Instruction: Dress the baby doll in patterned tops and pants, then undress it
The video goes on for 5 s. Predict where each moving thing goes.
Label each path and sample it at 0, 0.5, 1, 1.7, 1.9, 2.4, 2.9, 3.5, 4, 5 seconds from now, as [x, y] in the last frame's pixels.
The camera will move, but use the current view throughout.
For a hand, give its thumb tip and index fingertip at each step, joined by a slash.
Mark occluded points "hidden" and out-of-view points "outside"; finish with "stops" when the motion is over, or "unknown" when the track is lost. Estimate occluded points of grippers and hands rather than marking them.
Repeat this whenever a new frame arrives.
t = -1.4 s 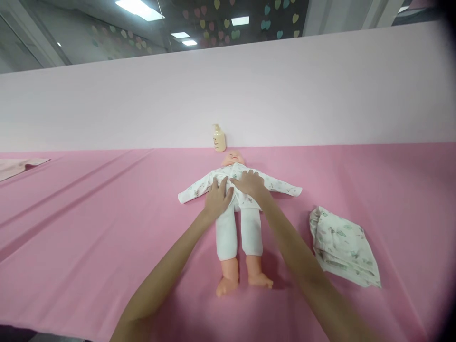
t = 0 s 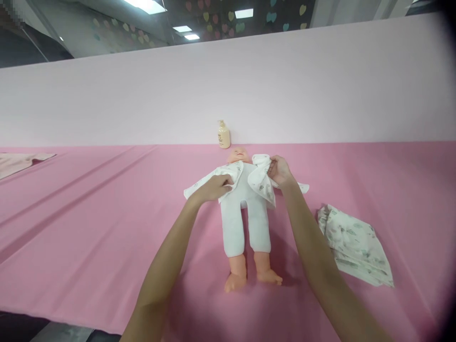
white patterned baby top: [246, 180] [243, 182] [248, 183] [217, 241] stops
white patterned baby pants: [355, 245] [355, 245] [355, 245] [376, 269] hidden hidden outside [276, 293] hidden [301, 291]
left hand: [229, 188]/[230, 190] [205, 182]/[201, 184] [204, 182]/[199, 181] [340, 294]/[339, 234] [386, 305]/[363, 207] outside [275, 202]/[266, 183] [261, 190]/[260, 186] [185, 243]/[213, 208] [266, 194]/[258, 198]
right hand: [269, 159]/[269, 161] [277, 172]/[279, 170] [324, 154]/[311, 147] [353, 252]/[343, 231] [347, 262]/[336, 212] unknown

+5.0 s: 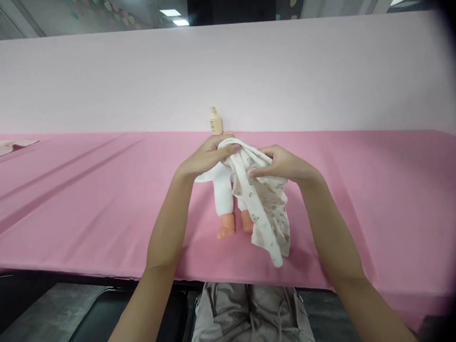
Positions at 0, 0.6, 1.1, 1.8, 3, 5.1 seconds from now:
baby doll: [224, 185] [224, 185] [224, 185] [224, 185] [224, 185] [231, 164]
white patterned baby pants: [262, 195] [247, 191] [251, 195] [252, 189] [258, 183] [242, 214]
left hand: [244, 147]/[240, 156] [238, 151]/[236, 157] [236, 176]/[237, 176] [238, 154]/[241, 154] [243, 145]/[248, 153] unknown
right hand: [249, 177]/[246, 167] [239, 167]/[239, 158] unknown

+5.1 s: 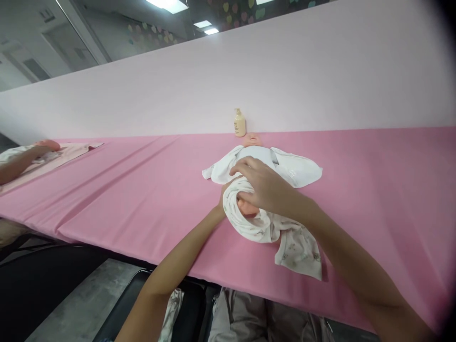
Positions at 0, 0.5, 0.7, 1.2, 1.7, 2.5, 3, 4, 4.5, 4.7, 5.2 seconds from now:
white patterned baby pants: [265, 223] [265, 223] [262, 216] [263, 213] [262, 213] [264, 214] [256, 217] [252, 211] [252, 209] [250, 209] [247, 205]
right hand: [244, 189]/[231, 180] [241, 190]/[229, 186] [236, 191]/[228, 182] [229, 220]/[217, 206] [251, 187]/[243, 182] [248, 183]/[245, 183] [248, 180]/[245, 184] [247, 189]/[244, 186] [246, 192]/[241, 187] [246, 189]/[241, 186] [242, 189]/[237, 185]

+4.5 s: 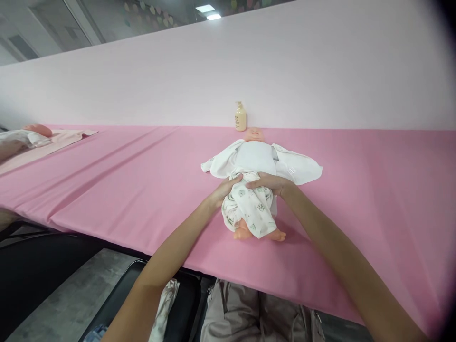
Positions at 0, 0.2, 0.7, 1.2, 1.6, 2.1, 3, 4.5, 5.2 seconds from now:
left hand: [245, 175]/[249, 176] [248, 186]/[250, 179] [244, 178]/[245, 172] [243, 175]/[248, 178] [245, 181]/[247, 174] [247, 192]/[249, 178] [241, 196]/[251, 181] [241, 197]/[242, 193] [241, 197]/[248, 191]
right hand: [245, 187]/[239, 181] [245, 184]/[239, 180] [240, 183]/[236, 179] [244, 171]/[238, 177] [250, 192]/[240, 184] [253, 188]/[243, 181] unknown

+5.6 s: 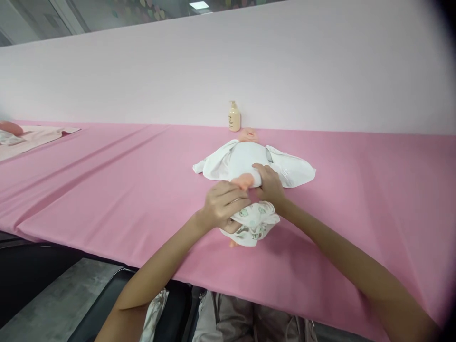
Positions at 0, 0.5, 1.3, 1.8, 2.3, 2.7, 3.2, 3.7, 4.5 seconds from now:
white patterned baby pants: [251, 220] [244, 208] [252, 210] [258, 212] [261, 216] [262, 215] [261, 214] [262, 210] [254, 207]
left hand: [241, 212]/[247, 207] [234, 193]/[234, 179] [255, 204]/[261, 199] [259, 212]/[262, 204] [276, 230]/[285, 221] [259, 196]/[254, 203] [248, 188]/[242, 193] [244, 185]/[244, 189] [234, 184]/[235, 184]
right hand: [257, 184]/[253, 169] [252, 187]/[253, 185] [250, 186]/[254, 183] [267, 198]/[258, 190] [276, 196]/[276, 198] [271, 185]/[270, 185] [272, 186]/[275, 187] [274, 181]/[285, 184] [271, 179]/[279, 184]

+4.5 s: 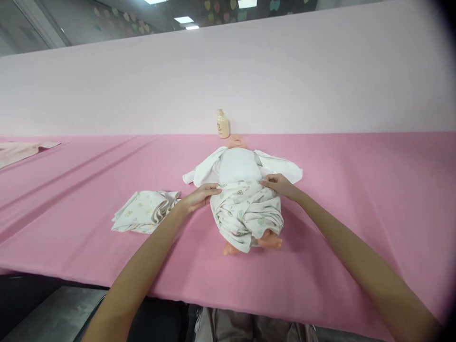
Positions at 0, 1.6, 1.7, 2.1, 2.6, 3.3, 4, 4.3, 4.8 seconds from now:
white patterned baby pants: [246, 213] [250, 201] stops
left hand: [224, 191]/[226, 192] [226, 167]/[227, 173] [225, 166]/[225, 173] [226, 167]/[226, 171] [223, 169]/[226, 164] [226, 163]/[220, 168] [224, 162]/[221, 160] [222, 170]/[226, 167] [207, 168]/[206, 170]

